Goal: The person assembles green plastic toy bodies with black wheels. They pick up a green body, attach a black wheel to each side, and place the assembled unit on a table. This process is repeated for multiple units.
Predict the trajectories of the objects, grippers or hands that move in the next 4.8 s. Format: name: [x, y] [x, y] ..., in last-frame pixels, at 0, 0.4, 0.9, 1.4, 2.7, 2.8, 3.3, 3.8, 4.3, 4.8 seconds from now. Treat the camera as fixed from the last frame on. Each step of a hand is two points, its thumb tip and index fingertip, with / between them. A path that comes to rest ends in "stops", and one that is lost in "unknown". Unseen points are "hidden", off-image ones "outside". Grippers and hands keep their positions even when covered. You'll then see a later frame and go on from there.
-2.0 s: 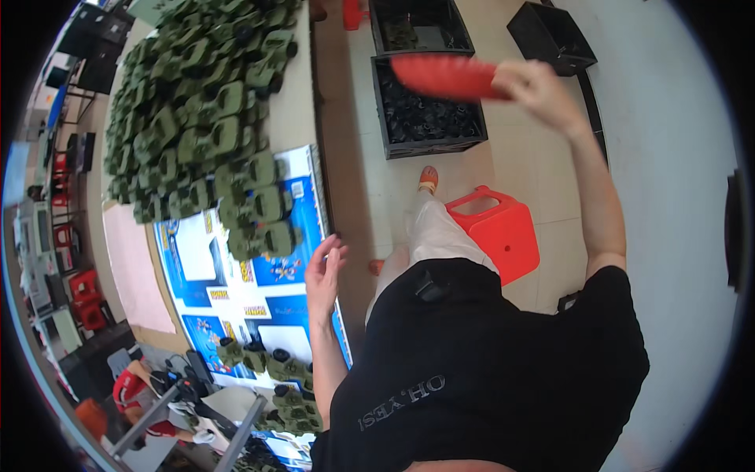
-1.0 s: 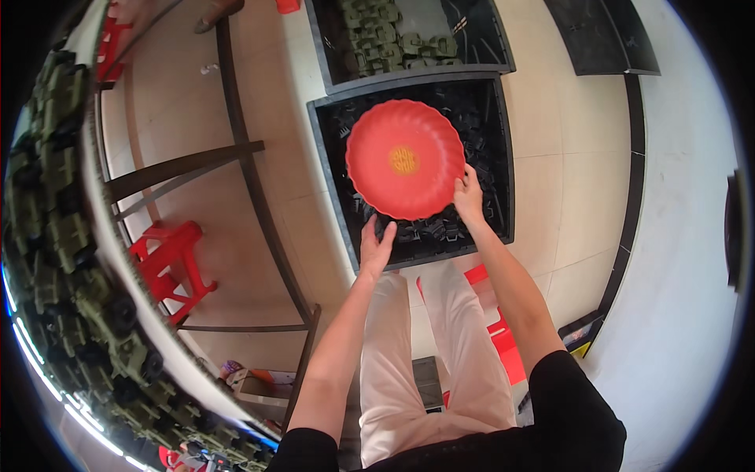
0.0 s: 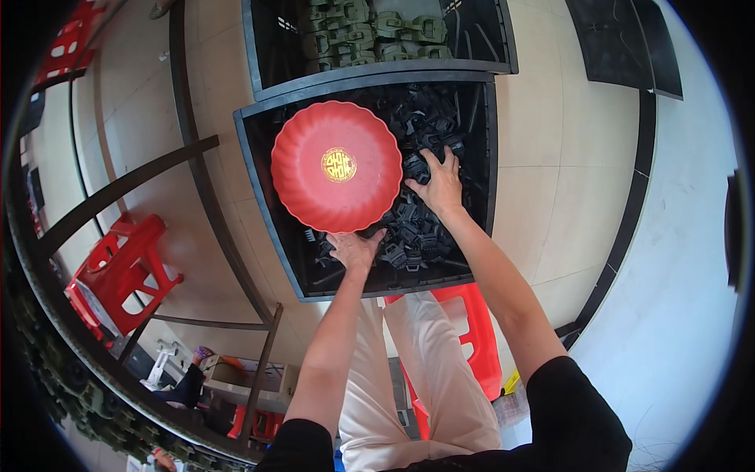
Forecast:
handful of black plastic parts: hidden [428, 171] [378, 158] [315, 158] hidden hidden hidden hidden hidden hidden
handful of black plastic parts: hidden hidden hidden hidden hidden hidden [417, 185] [418, 197] [350, 160] hidden
left hand: [386, 235]/[339, 215] [381, 234]/[345, 219] [386, 227]/[342, 212] [405, 264]/[373, 223] [411, 238]/[390, 224] [418, 211]/[380, 198] [415, 193]/[383, 197] [408, 226]/[367, 206] [381, 235]/[359, 236] [426, 249]/[383, 215]
right hand: [412, 185]/[423, 151] [419, 180]/[426, 159] [348, 188]/[373, 133] [399, 238]/[424, 190] [415, 153]/[420, 129] [413, 157]/[416, 126] [406, 186]/[421, 152] [413, 200]/[423, 173] [437, 176]/[452, 166] [415, 221]/[436, 190]

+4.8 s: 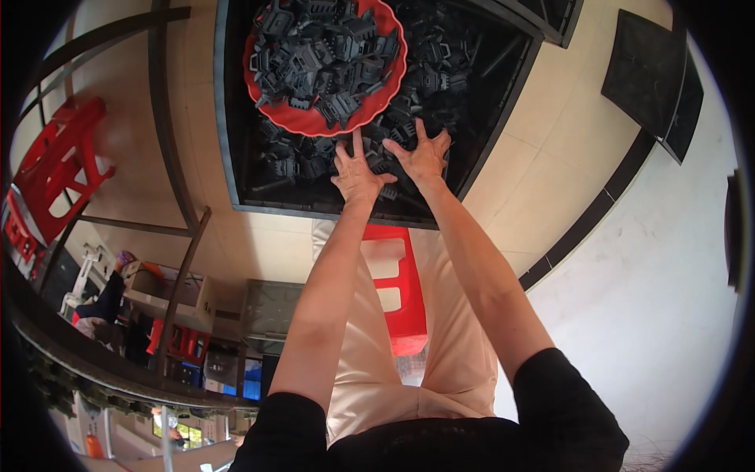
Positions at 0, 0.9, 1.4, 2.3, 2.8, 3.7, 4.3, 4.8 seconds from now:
red scalloped plastic bowl: [324, 61] [324, 61] [324, 61] [373, 135] [195, 459] [102, 350] [107, 365] [102, 374]
handful of black plastic parts: [387, 146] [331, 68] [329, 56] hidden hidden hidden hidden hidden
left hand: [390, 179]/[353, 128] [340, 110]/[291, 44] [260, 109]/[249, 116] [323, 199]/[290, 179] [219, 430]/[190, 398] [120, 363]/[120, 354] [140, 383]/[147, 365] [170, 425]/[162, 416]
right hand: [387, 145]/[420, 121] [338, 61]/[369, 42] [418, 17]/[438, 16] [520, 111]/[492, 83] outside [79, 340]/[80, 333] [110, 362]/[116, 347] [140, 443]/[142, 432]

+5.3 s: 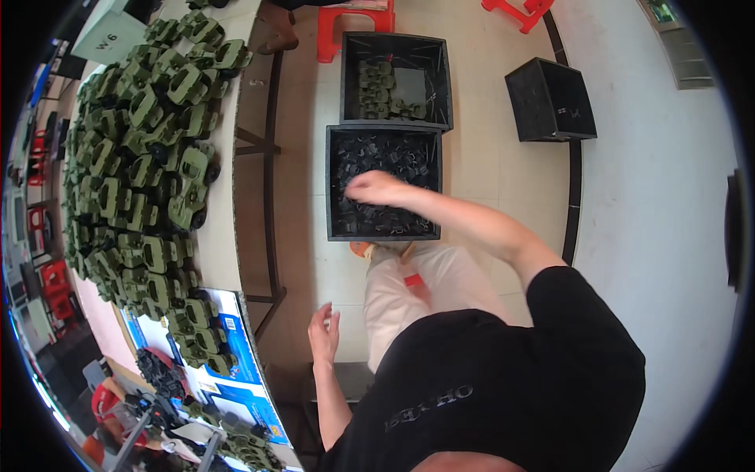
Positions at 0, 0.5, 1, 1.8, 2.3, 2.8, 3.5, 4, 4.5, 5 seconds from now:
pair of green toy jeeps: hidden [380, 95] [365, 123] [383, 75] [269, 340] [233, 410] hidden hidden hidden hidden
green toy jeep: hidden [408, 106] [401, 111] [429, 39] [263, 212] [207, 373] hidden hidden hidden hidden
green toy jeep: hidden hidden hidden hidden hidden hidden hidden [375, 90] [366, 102] [390, 95]
green toy jeep: hidden [409, 128] [409, 128] hidden hidden hidden hidden [403, 128] [417, 96] [411, 57]
left hand: [338, 314]/[330, 305] [374, 130]/[373, 130] [363, 120]/[361, 137] [396, 76]/[385, 79] [299, 314]/[278, 327] [232, 392]/[241, 409] [341, 256]/[334, 251] [373, 108]/[371, 113] [362, 102]/[360, 116] [387, 101]/[387, 105]
right hand: [348, 194]/[347, 193] [435, 114]/[435, 109] [410, 123]/[409, 112] [436, 51]/[430, 51] [273, 214]/[268, 221] [197, 384]/[204, 374] [384, 215]/[397, 216] [413, 134]/[408, 129] [413, 105]/[411, 105] [418, 63]/[420, 62]

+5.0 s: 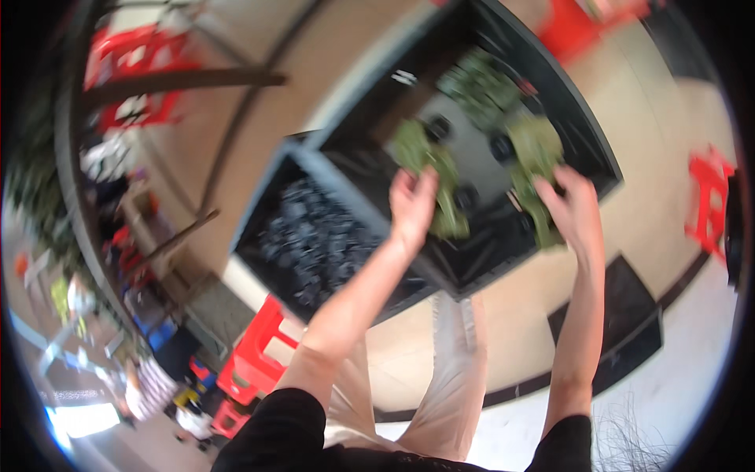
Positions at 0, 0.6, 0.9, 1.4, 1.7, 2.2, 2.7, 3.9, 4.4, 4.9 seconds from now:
green toy jeep: [432, 175] [89, 351] [88, 308] hidden hidden hidden hidden [72, 323] hidden hidden
green toy jeep: [533, 175] [74, 315] [80, 281] hidden hidden hidden hidden [67, 306] hidden hidden
green toy jeep: hidden hidden hidden hidden [466, 101] [466, 101] [476, 124] [82, 327] [71, 260] hidden
green toy jeep: hidden hidden hidden hidden [485, 81] [485, 81] [505, 111] [67, 317] [69, 242] hidden
left hand: [425, 172]/[424, 174] [97, 338]/[104, 337] [88, 297]/[94, 299] [77, 311]/[76, 309] [159, 338]/[158, 327] [441, 144]/[439, 142] [484, 106]/[479, 116] [84, 322]/[90, 305] [75, 257]/[78, 253] [186, 331]/[186, 317]
right hand: [537, 183]/[545, 182] [71, 316]/[81, 305] [74, 286]/[79, 275] [77, 309]/[77, 302] [195, 307]/[210, 299] [500, 123]/[505, 114] [501, 116]/[510, 101] [67, 308]/[69, 289] [70, 250]/[70, 238] [331, 319]/[347, 314]

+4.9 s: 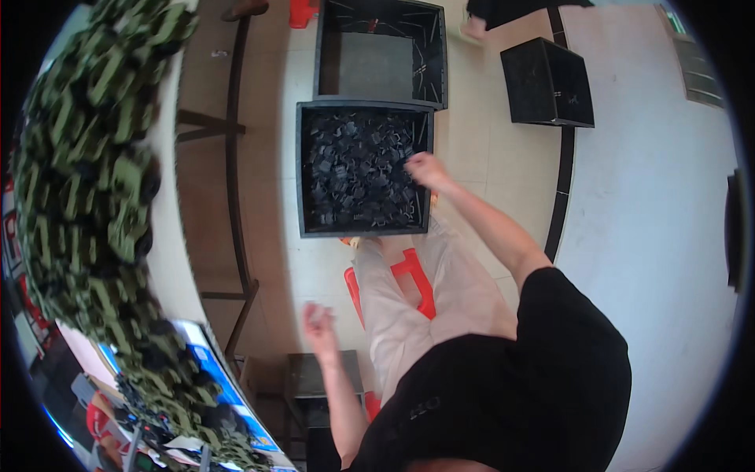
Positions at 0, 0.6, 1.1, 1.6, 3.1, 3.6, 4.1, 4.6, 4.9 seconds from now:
black plastic crate: [381, 54] [398, 62] [460, 64] [520, 141] [572, 179] stops
left hand: [325, 311]/[314, 303] [399, 282]/[397, 284] [394, 278]/[388, 279] [371, 251]/[366, 251] [370, 267]/[365, 266] [278, 284]/[278, 280] [272, 336]/[272, 331] [270, 360]/[262, 350] [260, 392]/[256, 378]
right hand: [405, 166]/[409, 161] [427, 91]/[424, 88] [472, 104]/[471, 97] [497, 208]/[499, 203] [480, 216]/[476, 228] unknown

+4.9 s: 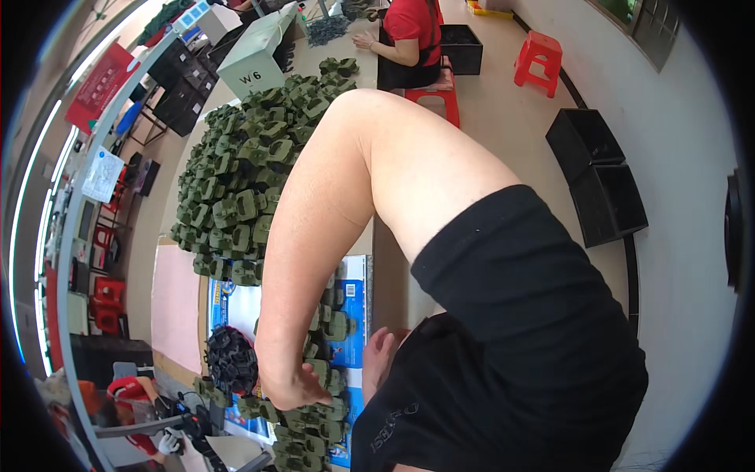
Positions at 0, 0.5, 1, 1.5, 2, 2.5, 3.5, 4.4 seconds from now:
green toy jeep: hidden hidden hidden [274, 338] [283, 361] [285, 406] [276, 390] [292, 390]
black plastic toy bumper: hidden hidden hidden hidden hidden [227, 337] [267, 354] [272, 344]
left hand: [389, 337]/[386, 332] [332, 364]/[333, 355] [352, 321]/[348, 312] [354, 388]/[353, 388] [301, 350]/[281, 369] [289, 401]/[280, 390] [285, 385]/[275, 366] [278, 373]/[288, 360]
right hand: [325, 393]/[317, 381] [245, 381]/[238, 374] [243, 446]/[238, 446] [286, 294]/[300, 295] [248, 333]/[247, 328] [226, 338]/[228, 331] [269, 347]/[260, 346] [240, 327]/[273, 350]

